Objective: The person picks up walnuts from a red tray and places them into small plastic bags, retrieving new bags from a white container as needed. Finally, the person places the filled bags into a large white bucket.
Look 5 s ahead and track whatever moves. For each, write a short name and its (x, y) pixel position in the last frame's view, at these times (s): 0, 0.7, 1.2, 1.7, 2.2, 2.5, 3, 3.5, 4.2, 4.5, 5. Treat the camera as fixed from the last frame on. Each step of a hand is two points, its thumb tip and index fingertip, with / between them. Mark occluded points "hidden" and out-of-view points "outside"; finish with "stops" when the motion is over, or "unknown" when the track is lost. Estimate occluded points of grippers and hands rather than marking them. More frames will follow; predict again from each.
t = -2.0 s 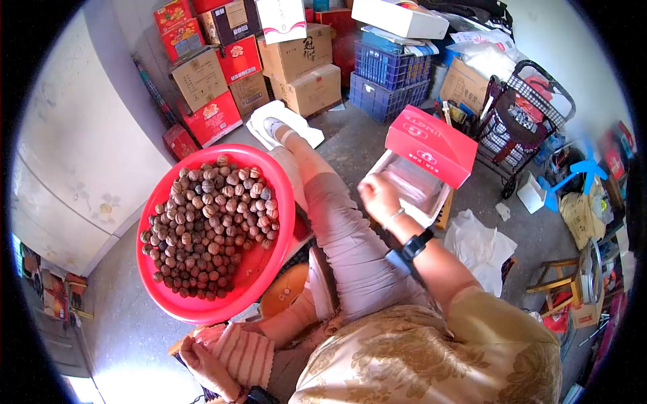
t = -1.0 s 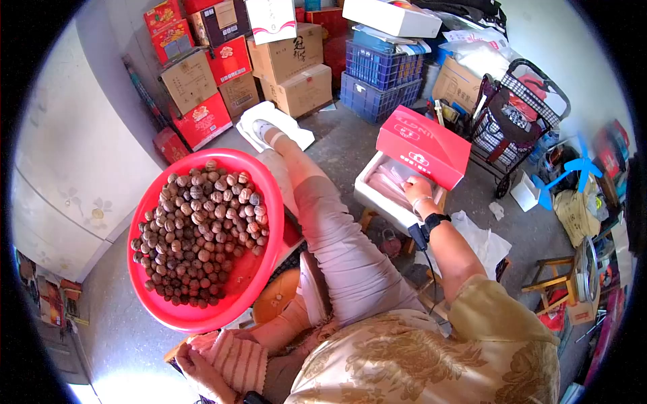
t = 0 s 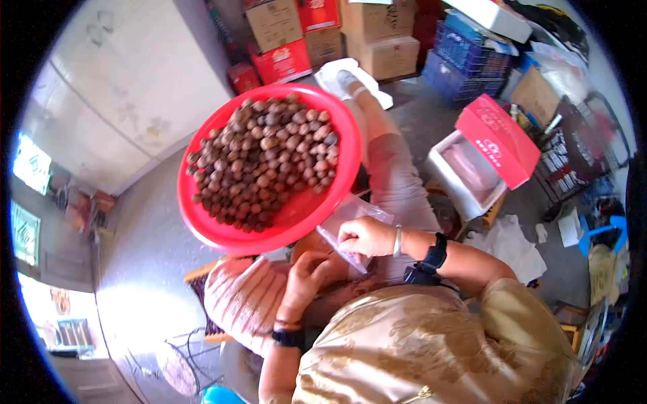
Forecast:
small clear plastic bag: (352, 228) (326, 260) (330, 257) (285, 208) (281, 201) (289, 189) (291, 187) (298, 183) (301, 180) (298, 184) (302, 179)
left hand: (328, 261)/(327, 258) (321, 259)/(322, 260) (308, 258)/(305, 257) (252, 223)/(249, 222) (264, 224)/(257, 216) (269, 246)/(255, 229) (275, 244)/(260, 232) (289, 243)/(272, 231) (254, 229)/(242, 216) (201, 208)/(178, 209) (204, 211)/(200, 217)
right hand: (341, 245)/(344, 245) (326, 252)/(332, 252) (347, 242)/(350, 241) (309, 187)/(313, 184) (301, 196)/(309, 192) (301, 191)/(310, 190) (305, 188)/(314, 187) (312, 183)/(321, 182) (316, 175)/(326, 175) (312, 185)/(320, 184) (314, 181)/(322, 181)

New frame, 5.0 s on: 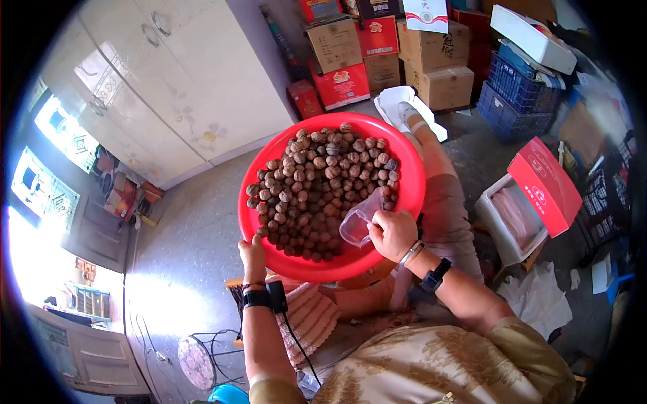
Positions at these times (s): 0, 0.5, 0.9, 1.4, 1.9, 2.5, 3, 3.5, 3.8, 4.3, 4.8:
small clear plastic bag: (361, 219) (371, 213) (369, 217) (368, 219) (371, 217) (366, 220) (368, 219) (372, 217) (372, 214) (359, 220) (345, 221)
left hand: (259, 231)/(254, 235) (265, 245)/(258, 251) (265, 246)/(254, 249) (278, 242)/(268, 239) (360, 219)/(355, 205) (349, 218)/(349, 214) (353, 219)/(348, 214) (330, 219)/(326, 212) (333, 215)/(329, 212) (342, 214)/(342, 215) (329, 212)/(329, 211)
right hand: (372, 223)/(380, 223) (384, 211)/(391, 212) (377, 210)/(386, 212) (376, 212)/(384, 213) (378, 206)/(384, 211) (377, 200)/(387, 205) (379, 201)/(388, 203) (381, 197)/(390, 201) (381, 194)/(391, 197) (375, 198)/(385, 202) (380, 198)/(379, 196)

